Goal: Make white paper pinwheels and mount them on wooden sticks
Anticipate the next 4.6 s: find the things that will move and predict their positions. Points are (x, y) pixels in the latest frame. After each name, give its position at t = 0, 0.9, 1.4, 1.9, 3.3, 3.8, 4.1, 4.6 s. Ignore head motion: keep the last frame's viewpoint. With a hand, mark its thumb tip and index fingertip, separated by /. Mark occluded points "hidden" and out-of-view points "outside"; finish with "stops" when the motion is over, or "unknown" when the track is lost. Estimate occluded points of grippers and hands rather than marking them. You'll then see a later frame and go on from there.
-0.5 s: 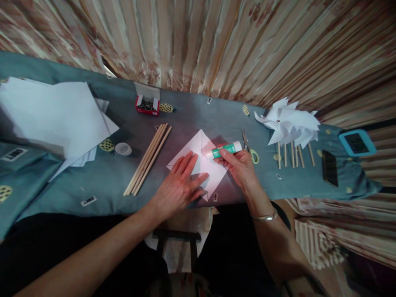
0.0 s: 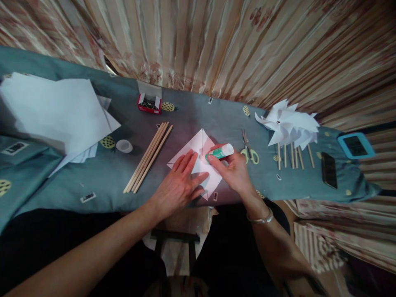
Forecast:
green and white glue stick: (221, 153) (218, 153) (221, 154) (220, 155) (216, 160) (215, 159) (214, 158) (214, 156)
right hand: (208, 157)/(210, 153) (206, 159)/(208, 155) (209, 159)/(211, 155) (208, 162)/(210, 158) (205, 167)/(206, 161) (204, 167)/(205, 160) (203, 165)/(204, 160) (203, 162)/(205, 157)

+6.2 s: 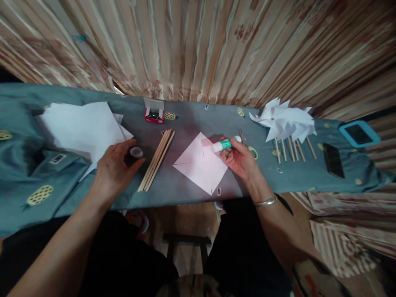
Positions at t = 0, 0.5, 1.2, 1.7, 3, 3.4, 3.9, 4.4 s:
green and white glue stick: (227, 144) (212, 155) (205, 162) (204, 165) (139, 155) stops
white glue stick cap: (136, 153) (170, 161) (184, 163) (185, 168) (123, 166) stops
left hand: (143, 155)/(140, 141) (171, 164)/(171, 150) (184, 168)/(184, 160) (187, 173)/(188, 162) (200, 190)/(203, 180) (201, 183)/(202, 181) (200, 173)/(201, 174) (202, 173)/(202, 173)
right hand: (229, 137)/(223, 140) (215, 155)/(212, 149) (206, 165)/(205, 157) (203, 168)/(201, 161) (221, 172)/(213, 169) (222, 172)/(214, 171) (215, 175)/(210, 171) (215, 180)/(207, 170)

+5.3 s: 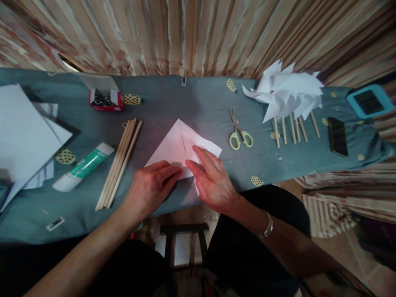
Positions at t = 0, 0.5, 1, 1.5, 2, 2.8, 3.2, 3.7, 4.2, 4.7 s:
white paper square with diagonal cuts: (184, 154) (183, 154) (184, 155) (188, 159) (191, 165) (191, 169) (191, 169) (192, 170) (190, 170) (189, 169)
left hand: (181, 174)/(182, 173) (181, 174)/(182, 173) (182, 179)/(183, 173) (161, 174)/(170, 164) (194, 198)/(196, 191) (187, 203)/(188, 197) (162, 178)/(166, 164) (170, 165)/(172, 163) (167, 160)/(167, 161) (166, 159)/(168, 160)
right hand: (197, 174)/(186, 163) (193, 172)/(183, 161) (203, 161)/(194, 144) (213, 153)/(210, 140) (217, 168)/(216, 153) (217, 180)/(205, 181) (218, 177)/(205, 179) (214, 178)/(198, 176) (207, 180)/(191, 174) (204, 181)/(189, 175)

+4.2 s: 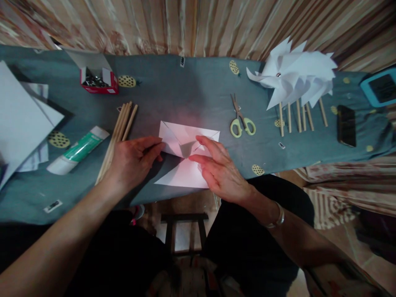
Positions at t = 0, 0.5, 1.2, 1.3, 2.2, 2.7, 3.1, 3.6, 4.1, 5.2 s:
left hand: (163, 146)/(165, 147) (162, 144)/(165, 146) (164, 145)/(166, 146) (164, 145)/(166, 146) (167, 153)/(173, 152) (171, 152)/(172, 145) (173, 153)/(176, 152) (175, 155)/(175, 152) (177, 154)/(177, 153) (181, 167)/(183, 162)
right hand: (205, 167)/(189, 160) (202, 168)/(187, 162) (194, 168)/(185, 162) (195, 167)/(185, 162) (197, 162)/(186, 158) (208, 149)/(200, 145) (205, 152)/(197, 141) (206, 153)/(196, 143) (206, 155)/(195, 144) (197, 165)/(181, 148)

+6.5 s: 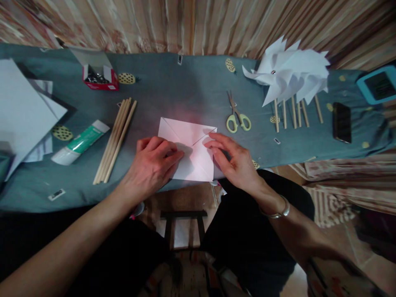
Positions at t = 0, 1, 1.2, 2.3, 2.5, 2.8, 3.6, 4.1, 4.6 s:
left hand: (179, 161)/(185, 157) (187, 181)/(190, 178) (180, 180)/(182, 176) (180, 177)/(190, 168) (180, 175)/(189, 167) (180, 175)/(190, 165) (180, 175)/(190, 168) (182, 176)/(187, 170) (182, 175)/(186, 168)
right hand: (214, 151)/(207, 135) (211, 159)/(210, 161) (212, 166)/(201, 155) (189, 155)/(185, 136) (189, 154)/(183, 136) (189, 154)/(185, 134) (189, 154)/(183, 132) (189, 160)/(176, 146) (193, 157)/(182, 141)

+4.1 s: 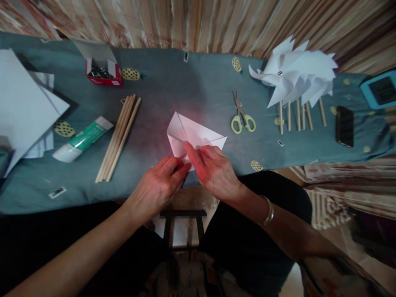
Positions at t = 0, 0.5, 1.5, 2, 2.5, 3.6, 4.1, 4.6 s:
left hand: (186, 176)/(191, 170) (187, 175)/(191, 168) (187, 175)/(189, 168) (163, 157)/(171, 152) (186, 179)/(188, 172) (183, 180)/(184, 179) (182, 182)/(185, 176) (182, 183)/(191, 172)
right hand: (194, 160)/(181, 145) (197, 157)/(187, 140) (212, 139)/(205, 121) (214, 147)/(210, 127) (212, 153)/(204, 138) (211, 175)/(197, 154) (194, 159)/(189, 140) (190, 158)/(184, 139)

